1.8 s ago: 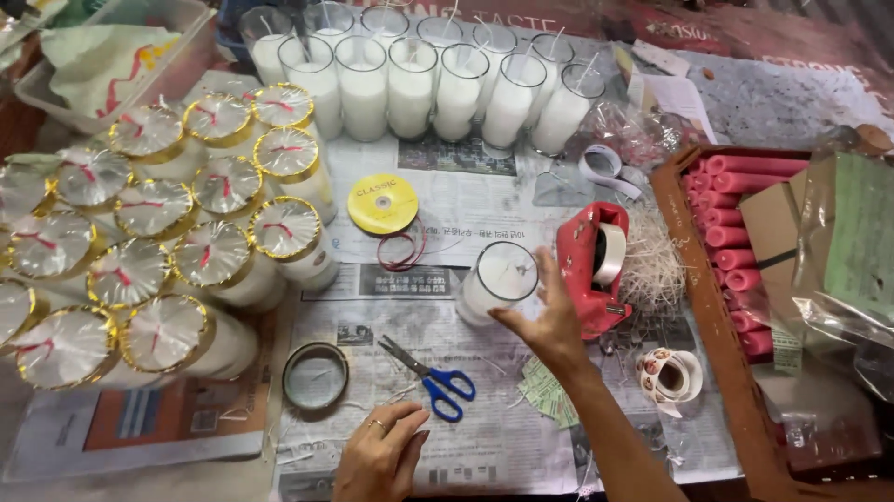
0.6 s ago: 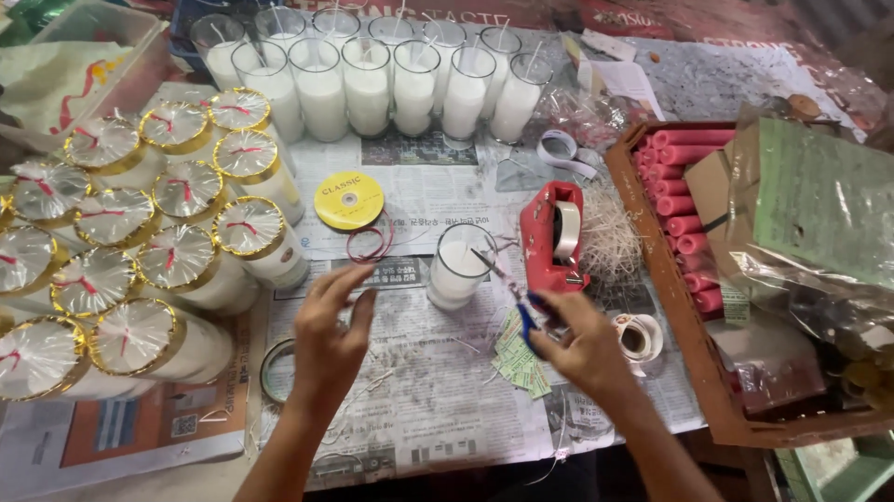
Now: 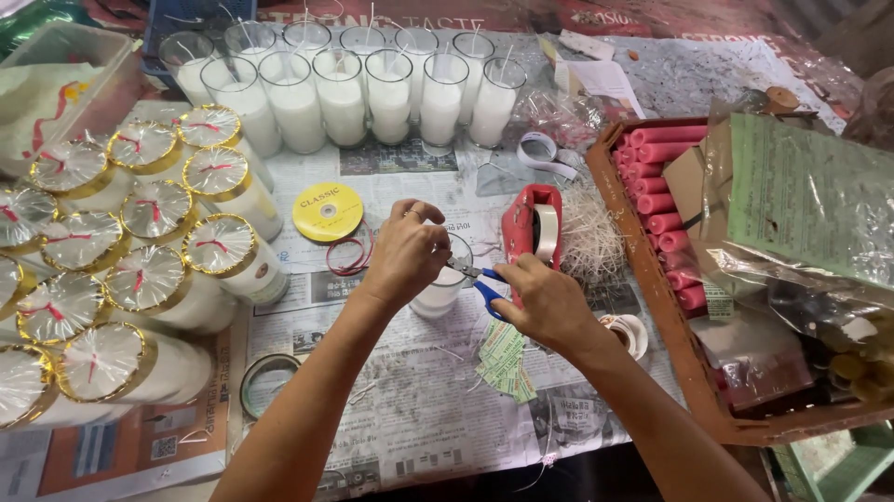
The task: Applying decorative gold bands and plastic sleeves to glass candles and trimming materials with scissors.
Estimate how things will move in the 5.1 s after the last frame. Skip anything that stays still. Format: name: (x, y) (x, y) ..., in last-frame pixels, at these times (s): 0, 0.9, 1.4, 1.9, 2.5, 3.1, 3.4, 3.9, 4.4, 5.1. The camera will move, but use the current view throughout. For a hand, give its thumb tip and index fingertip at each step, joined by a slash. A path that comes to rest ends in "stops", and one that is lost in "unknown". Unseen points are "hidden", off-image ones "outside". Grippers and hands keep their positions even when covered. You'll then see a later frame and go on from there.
white candle in clear glass: (439, 282) (439, 282) (439, 282) (439, 282) (439, 282) (439, 282) (441, 274) (424, 292) (429, 305) (418, 304)
blue-handled scissors: (482, 280) (486, 279) (411, 367) (393, 355) (394, 350) (336, 370) stops
green paper label: hidden hidden hidden hidden (512, 330) (509, 326) (518, 335) (447, 333) (438, 331) (424, 329)
left hand: (446, 252)/(445, 250) (457, 229)/(451, 233) (244, 452)/(245, 445) unknown
right hand: (493, 306)/(493, 271) (502, 302)/(496, 281) (427, 384)/(434, 379) (408, 379)/(414, 357) (505, 345)/(527, 318) (532, 331)/(526, 328) (534, 340)/(538, 338) (467, 339)/(470, 334) (455, 340)/(458, 339) (568, 279)/(567, 279)

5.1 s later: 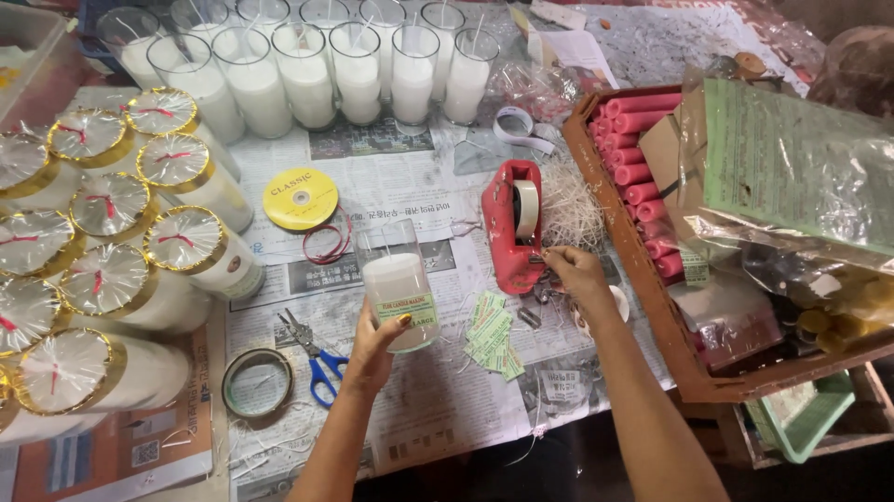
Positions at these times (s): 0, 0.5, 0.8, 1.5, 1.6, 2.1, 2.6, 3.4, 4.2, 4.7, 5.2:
white candle in clear glass: (397, 286) (404, 290) (405, 292) (418, 291) (415, 291) (415, 298) (422, 308) (409, 307) (400, 299) (395, 293) (391, 302)
green paper label: (405, 311) (412, 317) (413, 320) (427, 319) (424, 319) (421, 330) (416, 336) (434, 320) (431, 306) (440, 293) (451, 291)
left hand: (408, 315)/(394, 286) (411, 325)/(403, 287) (415, 327)/(405, 287) (431, 321)/(412, 286) (431, 322)/(411, 287) (431, 332)/(412, 292) (411, 346)/(438, 309) (419, 347)/(412, 306) (424, 335)/(392, 289) (437, 322)/(396, 281) (438, 333)/(373, 291)
right hand: (547, 253)/(545, 252) (545, 263)/(543, 269) (536, 276)/(540, 278) (457, 307)/(467, 314) (452, 309)/(466, 316) (444, 326)/(459, 320) (474, 321)/(483, 308) (494, 323)/(492, 266) (536, 284)/(535, 282) (476, 327)/(475, 340) (450, 315)/(442, 332)

